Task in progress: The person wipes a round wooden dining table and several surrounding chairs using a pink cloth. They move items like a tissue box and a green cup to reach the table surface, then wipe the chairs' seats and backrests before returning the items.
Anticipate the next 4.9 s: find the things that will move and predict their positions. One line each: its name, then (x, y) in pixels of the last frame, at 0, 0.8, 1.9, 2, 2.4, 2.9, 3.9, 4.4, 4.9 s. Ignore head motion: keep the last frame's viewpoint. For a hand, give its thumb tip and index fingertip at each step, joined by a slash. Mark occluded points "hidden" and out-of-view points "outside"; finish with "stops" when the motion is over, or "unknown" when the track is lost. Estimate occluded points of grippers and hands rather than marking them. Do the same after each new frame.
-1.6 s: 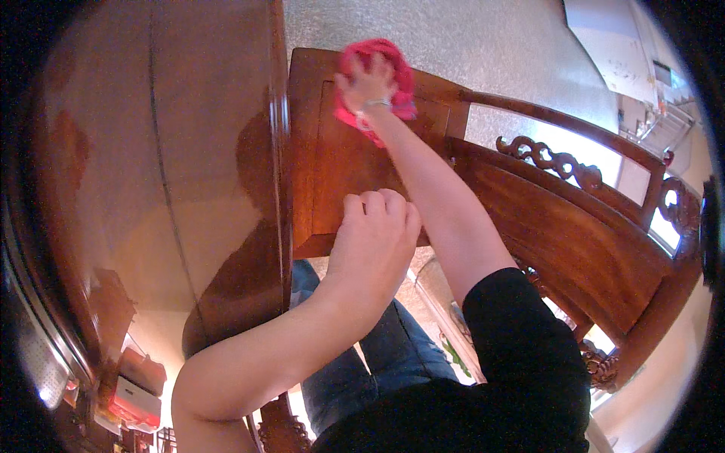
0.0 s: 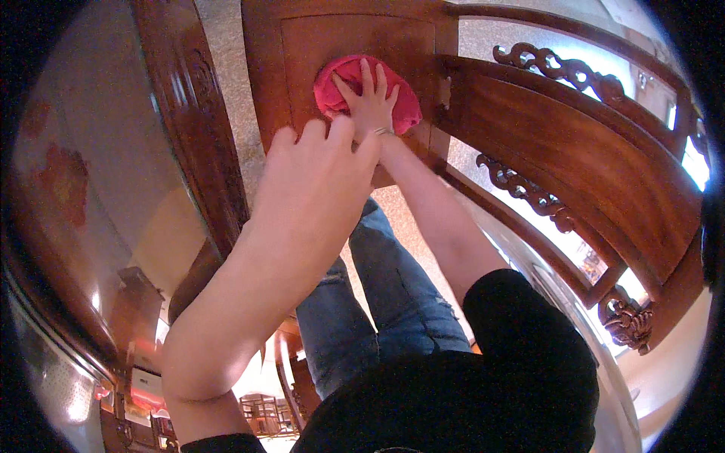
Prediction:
pink cloth: (365, 93) (357, 14) (400, 42) (418, 54) (421, 48) (404, 113) (404, 125) (412, 161) (379, 160)
left hand: (358, 182)/(361, 136) (371, 202)/(358, 171) (357, 188)/(353, 153) (356, 189)/(352, 151) (357, 190)/(357, 145) (349, 192)/(356, 141) (356, 195)/(360, 145) stops
right hand: (332, 109)/(335, 76) (319, 9)/outside (401, 21)/(419, 18) (417, 27)/(435, 28) (419, 25)/(440, 27) (393, 101)/(420, 93) (401, 108)/(422, 106) (421, 140)/(444, 142) (374, 163)/(383, 138)

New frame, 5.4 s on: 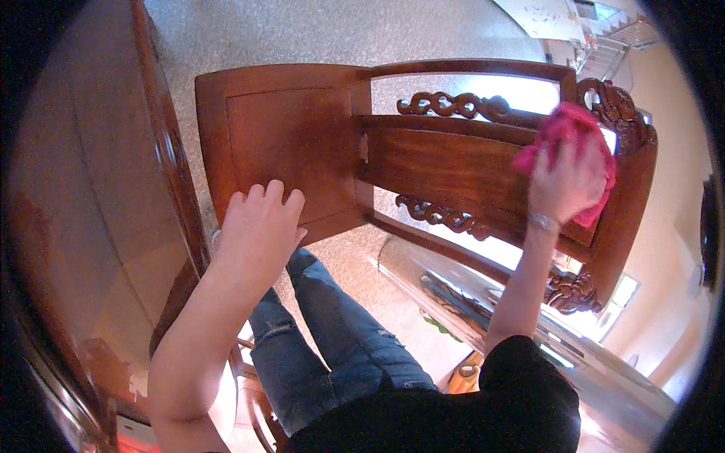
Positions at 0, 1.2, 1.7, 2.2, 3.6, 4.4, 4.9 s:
pink cloth: (569, 159) (491, 71) (395, 77) (537, 79) (585, 103) (582, 272) (511, 265)
left hand: (297, 233)/(293, 198) (300, 232)/(291, 201) (291, 225)/(290, 201) (295, 228)/(290, 195) (309, 304)/(308, 287) (368, 305)/(377, 288) (619, 224)/(642, 202)
right hand: (541, 151)/(562, 131) (456, 62)/(461, 44) (368, 85)/(369, 75) (505, 68)/(509, 61) (603, 88)/(606, 57) (590, 267)/(607, 250) (496, 271)/(520, 268)

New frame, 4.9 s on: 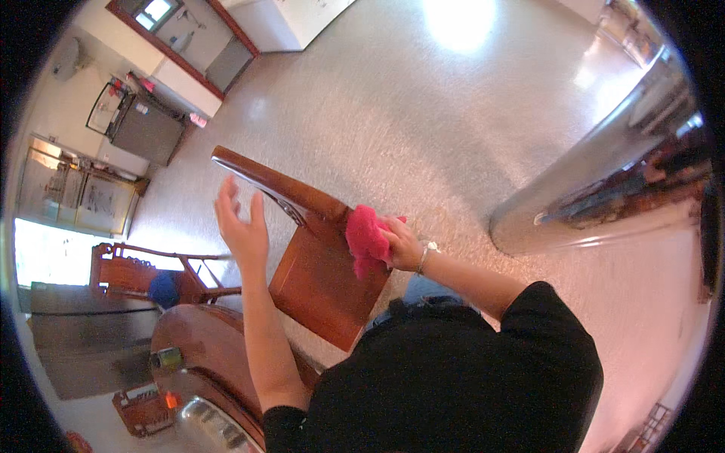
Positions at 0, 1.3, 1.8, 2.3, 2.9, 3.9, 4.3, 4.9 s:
pink cloth: (369, 238) (296, 198) (334, 240) (356, 248) (327, 226) (397, 278) (386, 267) (335, 240)
left hand: (258, 198)/(234, 178) (261, 173)/(240, 159) (261, 196)/(244, 179) (265, 189)/(243, 187) (271, 182)/(252, 171) (258, 197)/(246, 185) (262, 188)/(254, 175) (264, 170)/(252, 161)
right hand: (375, 250)/(368, 235) (290, 212)/(278, 207) (321, 244)/(322, 244) (347, 258)/(349, 256) (329, 241)/(317, 240) (392, 287)/(384, 287) (391, 275)/(379, 280) (336, 244)/(329, 246)

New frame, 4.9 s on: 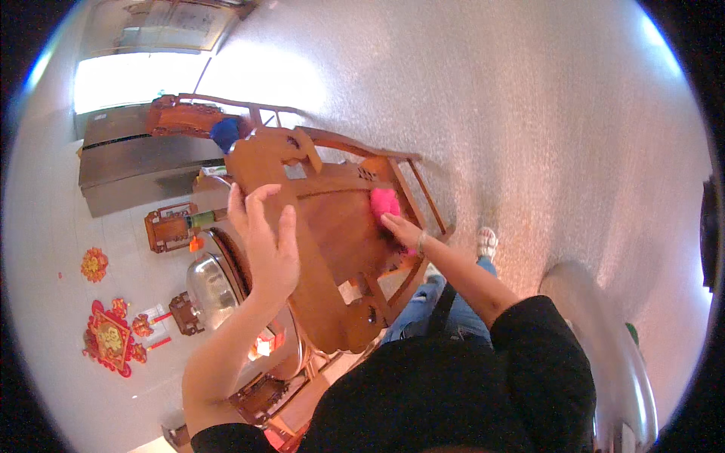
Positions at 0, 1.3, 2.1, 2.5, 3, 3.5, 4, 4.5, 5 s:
pink cloth: (389, 217) (333, 119) (380, 225) (378, 324) (361, 326) (273, 348) (246, 294) (257, 248) (251, 249)
left hand: (286, 214)/(273, 194) (267, 195)/(260, 181) (268, 174)/(258, 168) (284, 201)/(277, 195) (380, 331)/(379, 328) (391, 344)/(393, 341) (355, 372)/(350, 370) (277, 316)/(266, 315) (274, 310)/(261, 314)
right hand: (384, 226)/(380, 216) (308, 133)/(307, 119) (386, 232)/(395, 239) (390, 334)/(369, 318) (371, 331)/(363, 331) (268, 337)/(264, 342) (242, 285)/(234, 288) (254, 254)/(245, 247) (250, 254)/(242, 252)

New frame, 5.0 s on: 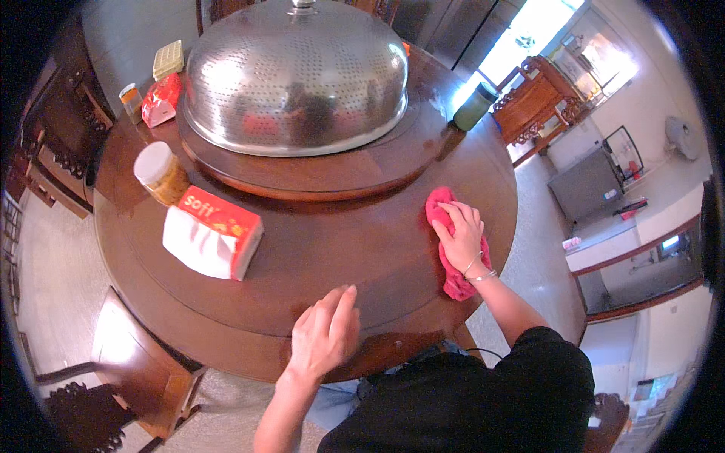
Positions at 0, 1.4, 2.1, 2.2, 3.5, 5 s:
pink cloth: (457, 243) (437, 137) (441, 104) (426, 104) (424, 148) (407, 178)
left hand: (352, 313)/(350, 288) (368, 218)/(362, 176) (379, 214)/(375, 169) (374, 217)/(368, 172) (341, 195)/(322, 160) (302, 182)/(249, 189)
right hand: (436, 224)/(442, 206) (423, 136)/(421, 125) (425, 72)/(423, 70) (413, 74)/(411, 71) (400, 149)/(395, 137) (401, 164)/(387, 154)

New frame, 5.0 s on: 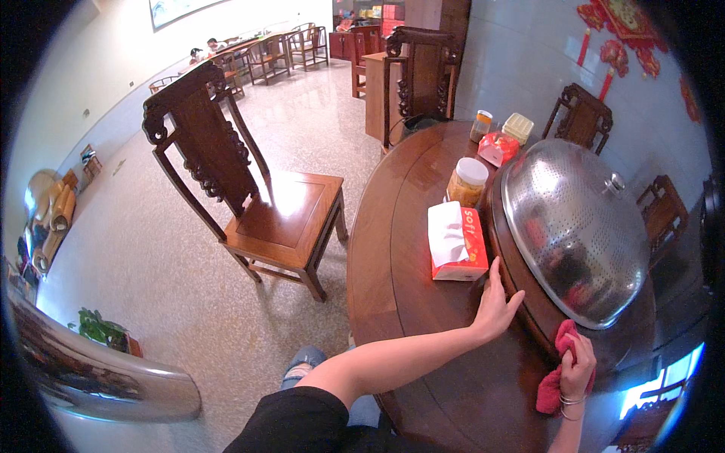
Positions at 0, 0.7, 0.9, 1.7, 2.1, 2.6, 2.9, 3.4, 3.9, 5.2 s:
pink cloth: (561, 365) (535, 342) (550, 359) (536, 349) (531, 332) (534, 338) (529, 334) (547, 404) (556, 421) (542, 399)
right hand: (569, 352)/(570, 337) (528, 329)/(531, 301) (552, 347)/(557, 323) (530, 335)/(533, 309) (519, 311)/(522, 286) (524, 315)/(526, 290) (511, 314)/(511, 291) (538, 390)/(545, 373) (557, 384)/(569, 379) (541, 384)/(548, 370)

